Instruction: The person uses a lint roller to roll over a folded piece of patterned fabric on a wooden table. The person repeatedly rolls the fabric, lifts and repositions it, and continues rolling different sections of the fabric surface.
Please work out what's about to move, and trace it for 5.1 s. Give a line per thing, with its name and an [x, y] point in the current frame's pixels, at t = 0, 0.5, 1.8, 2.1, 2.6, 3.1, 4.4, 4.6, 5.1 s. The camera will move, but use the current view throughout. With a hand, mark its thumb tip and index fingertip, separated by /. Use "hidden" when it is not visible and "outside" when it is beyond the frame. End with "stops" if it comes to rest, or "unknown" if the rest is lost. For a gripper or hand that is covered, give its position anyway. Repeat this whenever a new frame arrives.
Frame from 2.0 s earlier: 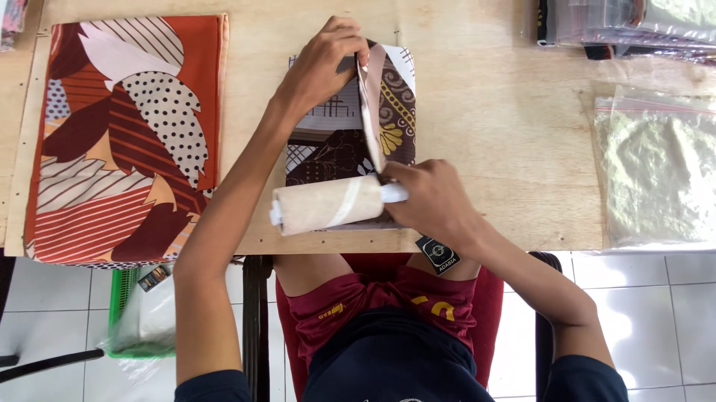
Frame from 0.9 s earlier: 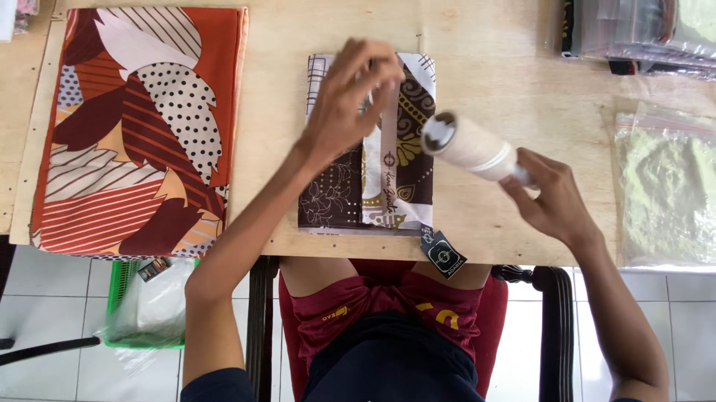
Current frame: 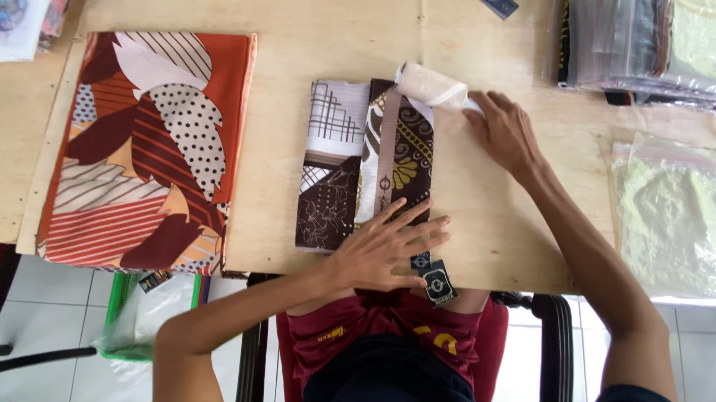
lint roller with white handle: [439, 90] [403, 81] [427, 252] [429, 173] [430, 85] [401, 104] [420, 145] [420, 109] [410, 136]
left hand: [430, 290]/[446, 240] [432, 290]/[450, 237] [417, 116]/[432, 103] [488, 249]/[505, 221] [468, 271]/[499, 245] [439, 271]/[468, 236] stops
right hand: [465, 112]/[467, 98] [436, 92]/[434, 81] [463, 265]/[459, 246] [474, 203]/[471, 183] [457, 103]/[456, 89] [433, 115]/[432, 103] [453, 148]/[452, 138] [452, 122]/[449, 111] [443, 148]/[441, 137]

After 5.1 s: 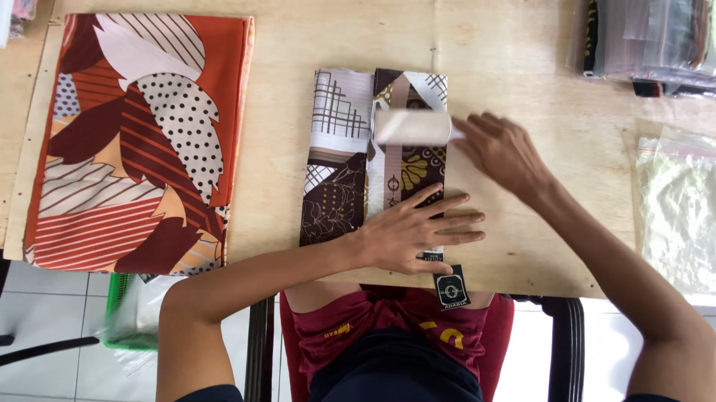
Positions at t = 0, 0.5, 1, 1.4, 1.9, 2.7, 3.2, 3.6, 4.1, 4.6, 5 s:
lint roller with white handle: [421, 127] [431, 106] [444, 68] [424, 148] [401, 273] [523, 193] [417, 113] [409, 115] [437, 68] [574, 96] [534, 143]
brown and white patterned fabric with tag: [374, 162] [374, 162] [374, 162] [374, 162] [374, 162] [374, 162] [374, 162] [370, 163] [357, 173] [447, 258] [433, 215]
left hand: [451, 276]/[483, 236] [451, 272]/[485, 233] [449, 247]/[474, 199] [438, 117]/[444, 108] [430, 133]/[449, 111] [441, 160]/[455, 162] [441, 225]/[441, 215] [425, 217]/[426, 228] [374, 254]/[379, 242] [325, 246]/[346, 239] [400, 213]/[404, 178]
right hand: [456, 141]/[454, 128] [466, 120]/[465, 102] [472, 92]/[472, 82] [460, 170]/[465, 159] [451, 279]/[438, 267] [521, 238]/[539, 221] [446, 153]/[459, 146] [436, 140]/[438, 131] [445, 109]/[446, 87] [597, 165]/[617, 135] [523, 195]/[549, 187]

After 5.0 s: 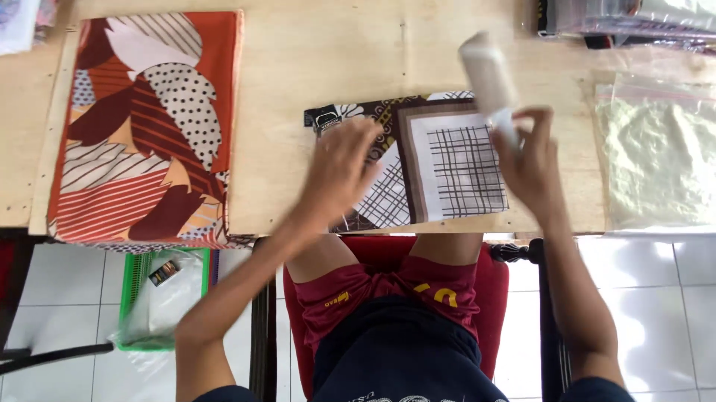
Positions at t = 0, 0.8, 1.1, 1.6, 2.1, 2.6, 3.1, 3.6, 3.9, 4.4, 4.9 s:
lint roller with white handle: [491, 85] [439, 190] [465, 183] [503, 182] [523, 185] [407, 140] [473, 117] [488, 122] [418, 131] [451, 112] [483, 90]
left hand: [380, 159]/[380, 125] [371, 181]/[368, 143] [376, 181]/[368, 144] [377, 182]/[368, 143] [375, 183]/[366, 144] [373, 153]/[368, 122] [380, 159]/[370, 119] [381, 160]/[369, 118] [382, 160]/[370, 120] [381, 161]/[369, 120] [365, 152]/[363, 115]
right hand: [489, 134]/[509, 123] [438, 242]/[426, 234] [458, 247]/[439, 238] [498, 238]/[480, 235] [513, 242]/[496, 238] [411, 197]/[407, 188] [473, 164]/[481, 152] [486, 167]/[493, 161] [431, 176]/[435, 164] [451, 166]/[456, 154] [485, 144]/[503, 126]

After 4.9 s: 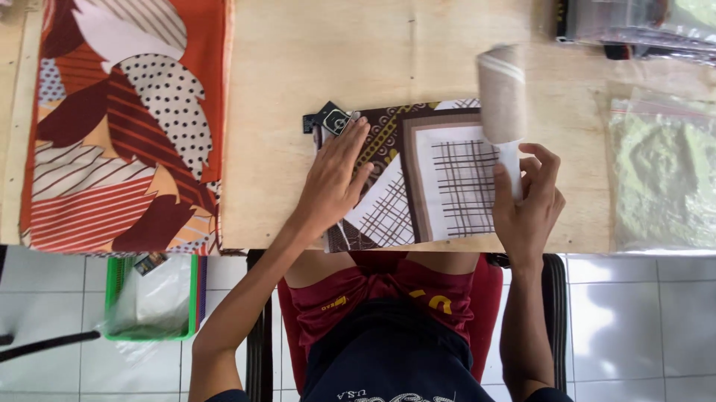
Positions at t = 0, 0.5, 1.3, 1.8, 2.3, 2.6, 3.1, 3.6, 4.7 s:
lint roller with white handle: [503, 109] [406, 136] [380, 215] [366, 273] [376, 166] [378, 103] [385, 137] [443, 112] [434, 137]
left hand: [372, 166]/[370, 126] [340, 142]/[355, 139] [332, 148]/[343, 140] [333, 151]/[344, 138] [401, 272]/[426, 235] [401, 274]/[429, 236] [405, 285]/[428, 237] [381, 150]/[366, 105] [405, 175]/[384, 127]
right hand: [500, 166]/[522, 150] [439, 162]/[441, 152] [421, 219]/[417, 207] [407, 267]/[404, 258] [414, 175]/[409, 159] [417, 119]/[412, 104] [420, 157]/[423, 148] [449, 190]/[444, 168] [445, 193]/[431, 192]

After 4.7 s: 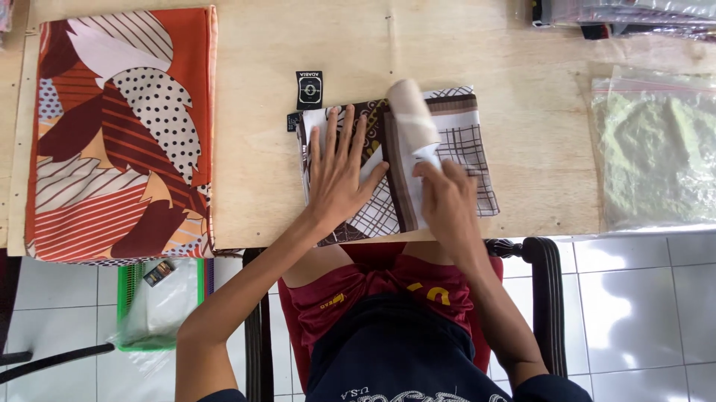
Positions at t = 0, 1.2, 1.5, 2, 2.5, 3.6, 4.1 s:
lint roller with white handle: [415, 125] [425, 217] [508, 198] [393, 166] [341, 106] [369, 292] [426, 211]
left hand: [389, 164]/[365, 119] [368, 174]/[358, 136] [367, 175]/[358, 137] [394, 265]/[406, 219] [376, 263]/[383, 218] [354, 156]/[350, 137] [325, 244]/[336, 222]
right hand: [430, 180]/[417, 180] [437, 278]/[420, 277] [501, 260]/[487, 254] [431, 202]/[433, 176] [386, 115]/[374, 100] [417, 286]/[400, 265] [454, 227]/[452, 196]

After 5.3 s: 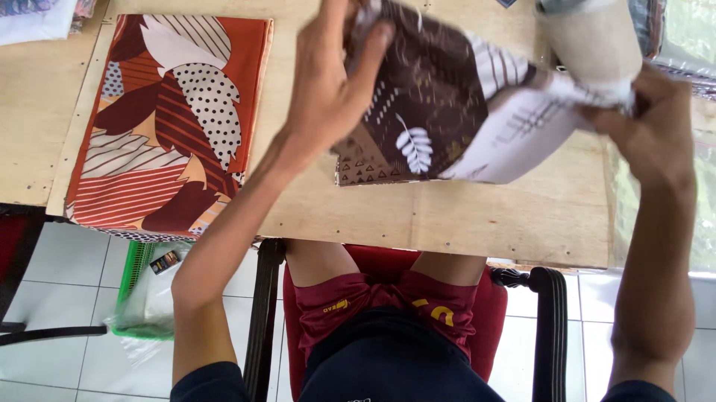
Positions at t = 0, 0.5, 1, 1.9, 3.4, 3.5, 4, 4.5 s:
lint roller with white handle: [593, 47] outside [529, 95] [461, 196] [502, 83] [500, 82] [492, 87] [491, 84]
brown and white patterned fabric with tag: [464, 106] [452, 65] [443, 112] [412, 145] [415, 112] stops
right hand: [573, 115]/[583, 89] [581, 47]/[590, 14] unknown

